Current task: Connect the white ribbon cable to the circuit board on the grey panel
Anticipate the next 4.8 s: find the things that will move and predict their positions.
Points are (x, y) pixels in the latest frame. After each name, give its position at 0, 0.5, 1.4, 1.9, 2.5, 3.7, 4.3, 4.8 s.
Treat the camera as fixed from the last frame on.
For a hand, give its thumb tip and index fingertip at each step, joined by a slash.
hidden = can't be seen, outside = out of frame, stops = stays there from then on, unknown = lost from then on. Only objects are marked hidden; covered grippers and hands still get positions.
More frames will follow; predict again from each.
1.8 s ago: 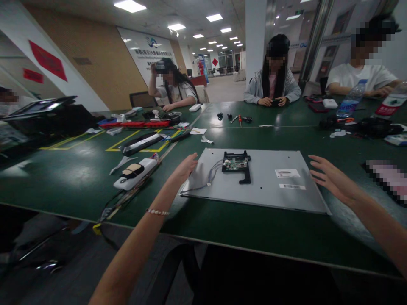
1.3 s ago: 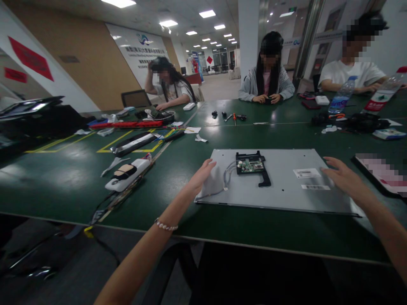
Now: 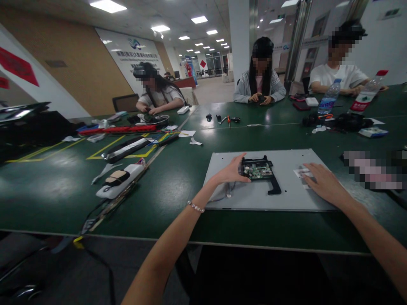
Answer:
green circuit board in black bracket: (258, 170) (261, 174) (264, 176) stops
short white ribbon piece: (193, 139) (193, 139) (193, 139) (193, 139) (193, 139) hidden (191, 145) (251, 158)
left hand: (250, 182)/(247, 152) (251, 188)/(250, 157) (254, 190)/(255, 164) (256, 190)/(256, 165) (254, 190)/(253, 161) (190, 144)/(191, 147) (191, 146)/(194, 145) (251, 157)/(255, 157)
right hand: (304, 176)/(302, 165) (305, 177)/(303, 166) (275, 172)/(268, 166) (270, 171)/(268, 172) (281, 166)/(277, 161) (278, 169)/(277, 156) (279, 170)/(279, 153) (280, 169)/(279, 153)

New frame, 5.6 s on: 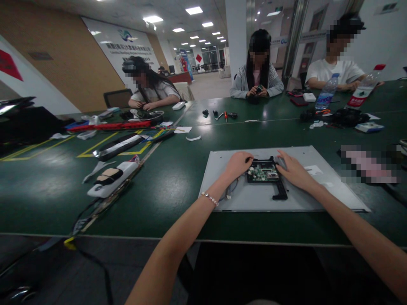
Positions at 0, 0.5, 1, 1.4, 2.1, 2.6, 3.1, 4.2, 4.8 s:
long white ribbon cable: (193, 139) (193, 139) (193, 139) (193, 139) (193, 139) hidden hidden (277, 184) (288, 186)
left hand: (252, 159)/(255, 159) (250, 160)/(254, 160) (247, 160)/(254, 157) (251, 159)/(254, 158) (208, 145)/(204, 141) (205, 138)/(206, 136) (238, 158)/(249, 144) (266, 191)/(268, 192) (281, 193)/(283, 191)
right hand: (277, 166)/(276, 151) (277, 166)/(277, 150) (277, 167)/(277, 150) (277, 166)/(277, 150) (279, 164)/(278, 148) (279, 162)/(278, 147) (267, 165)/(264, 146) (293, 184)/(286, 184) (301, 196)/(290, 187)

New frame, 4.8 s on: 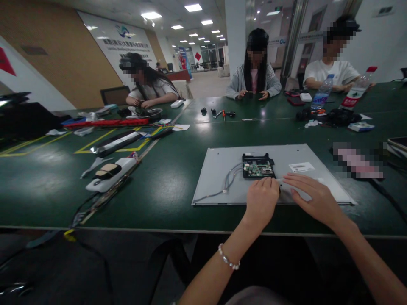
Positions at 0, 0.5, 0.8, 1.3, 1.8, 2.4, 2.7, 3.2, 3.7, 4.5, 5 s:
grey metal display panel: (265, 174) (265, 174) (265, 174) (265, 174) (265, 174) (265, 174) (265, 174) (258, 173) (231, 167) (208, 161) (207, 162)
green circuit board in black bracket: (258, 168) (258, 168) (258, 168) (258, 168) (258, 168) (258, 168) (258, 168) (253, 166) (226, 161) (203, 156) (203, 156)
long white ribbon cable: (279, 180) (280, 180) (275, 178) (273, 178) (274, 178) (279, 176) (279, 178) (273, 177) (239, 171) (211, 164) (214, 166)
left hand: (273, 187)/(275, 186) (274, 186)/(275, 181) (280, 194)/(281, 183) (284, 197)/(282, 182) (283, 196)/(279, 182) (280, 197)/(278, 182) (281, 199)/(280, 179) (285, 201)/(285, 180) (285, 201)/(284, 180) (268, 195)/(268, 174) (212, 174)/(211, 158)
right hand: (292, 190)/(282, 182) (291, 185)/(284, 182) (290, 183)/(283, 181) (288, 190)/(278, 183) (288, 194)/(278, 182) (296, 191)/(287, 178) (314, 190)/(308, 172) (307, 200)/(298, 178) (273, 190)/(264, 174) (236, 182)/(235, 166) (233, 183)/(235, 166)

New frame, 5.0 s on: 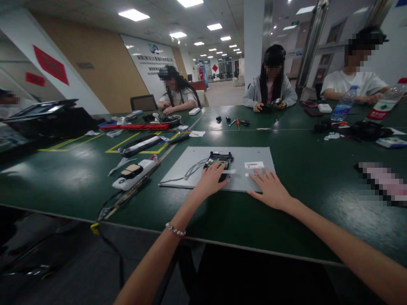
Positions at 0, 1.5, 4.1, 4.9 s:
green circuit board in black bracket: (218, 162) (208, 153) (213, 156) (213, 156)
long white ribbon cable: (229, 172) (211, 152) (203, 144) (203, 144)
left hand: (227, 180)/(226, 164) (203, 151)/(206, 148) (183, 157)/(179, 152) unknown
right hand: (248, 192)/(250, 174) (247, 192)/(249, 175) (258, 186)/(255, 173) (296, 152)/(294, 149)

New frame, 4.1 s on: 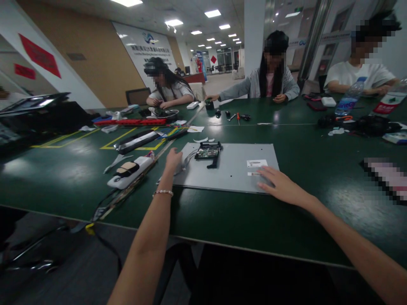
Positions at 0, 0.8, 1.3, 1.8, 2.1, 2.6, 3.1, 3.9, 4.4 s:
grey metal display panel: (225, 167) (225, 167) (225, 167) (259, 174) (274, 176) (283, 179) (283, 179) (283, 179) (281, 185)
green circuit board in black bracket: (208, 152) (208, 152) (208, 152) (237, 157) (249, 158) (256, 161) (255, 160) (274, 168) (274, 175)
right hand: (260, 184)/(256, 170) (300, 149)/(297, 146) (309, 149)/(309, 144) (309, 151)/(317, 145) (312, 159)/(324, 148) (291, 162)/(296, 146) (259, 169)/(256, 147) (284, 179)/(277, 156) (284, 186)/(279, 166)

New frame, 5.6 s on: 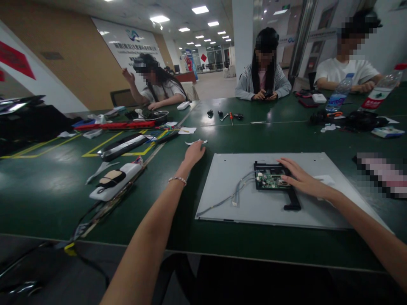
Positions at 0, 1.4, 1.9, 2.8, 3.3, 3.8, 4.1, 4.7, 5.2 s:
short white ribbon piece: (205, 142) (255, 156) (275, 169) (287, 160) (295, 169) (292, 176) (294, 181) stops
left hand: (204, 147)/(205, 142) (252, 157)/(259, 153) (271, 173)/(276, 162) (251, 166)/(254, 159) (255, 169)/(257, 164) (255, 170)/(258, 166) (255, 170)/(257, 166) (216, 152)/(218, 147) (198, 151)/(193, 146)
right hand: (283, 177)/(277, 160) (286, 171)/(281, 156) (279, 174)/(274, 172) (289, 159)/(285, 158) (297, 170)/(296, 171) (295, 177)/(294, 180) (297, 181)/(298, 185) (301, 178)/(296, 181) (299, 175)/(294, 178)

